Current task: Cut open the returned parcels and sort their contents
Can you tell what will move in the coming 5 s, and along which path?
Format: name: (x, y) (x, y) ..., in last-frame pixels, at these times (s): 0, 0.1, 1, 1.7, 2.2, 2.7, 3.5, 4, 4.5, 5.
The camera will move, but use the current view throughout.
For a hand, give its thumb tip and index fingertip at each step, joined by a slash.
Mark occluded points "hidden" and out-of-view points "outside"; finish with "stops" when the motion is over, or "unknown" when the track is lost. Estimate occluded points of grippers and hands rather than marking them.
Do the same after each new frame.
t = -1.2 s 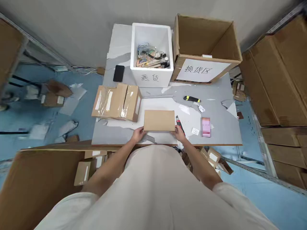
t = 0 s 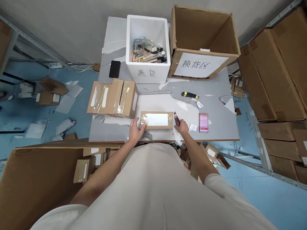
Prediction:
small cardboard parcel: (157, 120) (157, 120) (157, 119) (156, 119) (157, 118) (157, 119) (158, 120) (158, 120) (157, 118) (157, 114)
red and black utility knife: (177, 121) (177, 121) (151, 118) (154, 116) (150, 117) (155, 117) (189, 120) (183, 125) (182, 122) (179, 119)
left hand: (145, 125)/(140, 118) (147, 128)/(142, 120) (148, 130)/(154, 126) (147, 130)/(154, 126) (147, 130)/(153, 126) (147, 130)/(153, 126) (147, 130)/(154, 126) (156, 132)/(156, 110) (155, 127)/(156, 109) (154, 122)/(155, 104)
right hand: (176, 126)/(179, 123) (176, 127)/(179, 123) (157, 122)/(149, 119) (163, 120)/(153, 119) (156, 122)/(148, 119) (165, 121)/(156, 120) (196, 125)/(184, 120) (184, 129)/(183, 122) (182, 124)/(181, 118) (180, 122)/(178, 116)

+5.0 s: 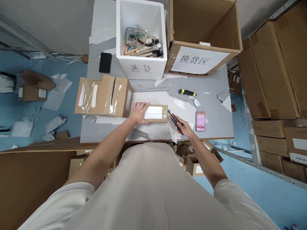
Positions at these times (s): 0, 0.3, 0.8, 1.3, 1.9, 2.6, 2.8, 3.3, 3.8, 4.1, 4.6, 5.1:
small cardboard parcel: (152, 114) (152, 114) (152, 115) (152, 115) (153, 114) (158, 116) (158, 116) stops
red and black utility knife: (176, 121) (176, 124) (175, 128) (179, 132) (173, 120) (174, 101) (176, 123) (180, 120) (178, 110) (178, 119) (178, 118) (180, 122)
left hand: (149, 123)/(150, 104) (149, 123)/(150, 104) (148, 124)/(151, 105) (149, 126)/(151, 105) (137, 108)/(138, 107) (148, 124)/(145, 123) (148, 106)/(145, 99) (144, 109)/(142, 107) (145, 121)/(146, 107) (152, 125)/(150, 105) stops
right hand: (177, 123)/(175, 116) (177, 126)/(175, 119) (177, 131)/(175, 124) (179, 135)/(179, 127) (171, 119)/(173, 117) (171, 104)/(173, 103) (173, 123)/(174, 122) (177, 120)/(179, 119) (176, 113)/(177, 111) (178, 122)/(179, 114) (178, 120)/(179, 112) (179, 125)/(177, 116)

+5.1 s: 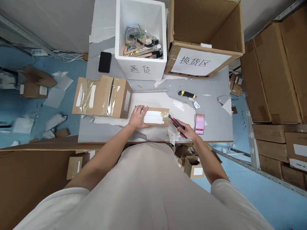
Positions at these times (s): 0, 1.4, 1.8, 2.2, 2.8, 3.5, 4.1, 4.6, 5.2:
small cardboard parcel: (153, 117) (152, 116) (152, 116) (151, 121) (152, 121) (151, 126) (150, 124) stops
red and black utility knife: (178, 125) (181, 122) (173, 118) (171, 114) (172, 127) (172, 118) (159, 119) (148, 123) (176, 127)
left hand: (150, 126)/(149, 107) (144, 124)/(136, 105) (138, 124)/(139, 122) (137, 118)/(138, 123) (137, 134)/(137, 126) (134, 126)/(135, 127) (145, 136)/(150, 132) (143, 134)/(149, 131) (142, 134)/(149, 130)
right hand: (177, 128)/(176, 119) (175, 130)/(179, 126) (166, 123)/(171, 121) (165, 119)/(169, 120) (166, 135)/(169, 130) (167, 124)/(171, 124) (163, 126)/(159, 117) (155, 126)/(143, 123) (186, 130)/(172, 125)

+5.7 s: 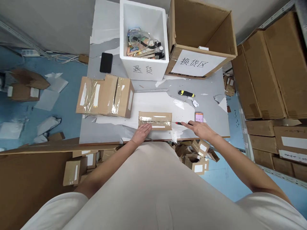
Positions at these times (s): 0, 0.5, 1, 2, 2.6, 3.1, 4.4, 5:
small cardboard parcel: (155, 121) (155, 121) (155, 113) stops
red and black utility knife: (186, 124) (178, 121) (181, 119) (183, 127) (181, 105) (175, 93) (182, 110) (184, 118)
left hand: (146, 131)/(153, 128) (147, 132)/(147, 111) (147, 123)/(146, 104) (147, 123)/(146, 104) (141, 116)/(140, 115) (151, 128)/(148, 126) (144, 123)/(142, 113) (157, 126)/(152, 107)
right hand: (197, 129)/(183, 123) (176, 124)/(177, 119) (178, 123)/(179, 115) (184, 132)/(181, 126) (177, 108)/(176, 107) (172, 97)/(172, 95) (179, 114)/(178, 112) (181, 123)/(180, 116)

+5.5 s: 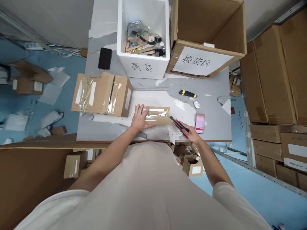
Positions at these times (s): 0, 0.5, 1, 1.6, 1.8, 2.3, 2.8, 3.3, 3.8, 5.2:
red and black utility knife: (181, 127) (186, 128) (177, 121) (176, 132) stops
crumpled white packing paper: hidden hidden hidden hidden (146, 124) (146, 124) (146, 124) (146, 124) (146, 124) (154, 115)
left hand: (153, 127)/(150, 109) (154, 128)/(149, 108) (148, 130)/(151, 122) (146, 132)/(150, 124) (146, 133)/(150, 124) (141, 127)/(142, 111) (141, 122)/(141, 110) (144, 122)/(150, 119) (148, 124)/(139, 110) (154, 113)/(156, 112)
right hand: (181, 131)/(178, 123) (186, 132)/(186, 124) (175, 129)/(178, 122) (157, 115)/(155, 108) (159, 106)/(158, 104) (155, 116)/(153, 110) (159, 126)/(158, 127) (162, 122)/(157, 121) (166, 119)/(166, 111) (160, 114)/(156, 112)

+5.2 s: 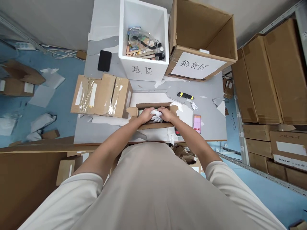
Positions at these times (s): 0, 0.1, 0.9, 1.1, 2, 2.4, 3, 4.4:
small cardboard parcel: (154, 117) (154, 117) (154, 117) (154, 117) (154, 114) (154, 117) (154, 119) (155, 97)
crumpled white packing paper: (156, 115) (157, 114) (101, 133) (103, 137) (114, 132) stops
pale green product box: (147, 119) (147, 119) (147, 119) (147, 119) (151, 114) (151, 114) (152, 114) (156, 132)
left hand: (154, 114)/(156, 113) (155, 110)/(156, 110) (103, 122)/(105, 122) (104, 126)/(104, 128) (149, 126)/(150, 123) (144, 128)/(147, 123) (149, 133)/(149, 122) (157, 139)/(151, 117)
right hand: (161, 115)/(157, 113) (160, 114)/(156, 110) (112, 136)/(110, 120) (118, 145)/(114, 129) (162, 114)/(159, 113) (164, 118)/(159, 111) (151, 120)/(151, 110) (154, 138)/(153, 129)

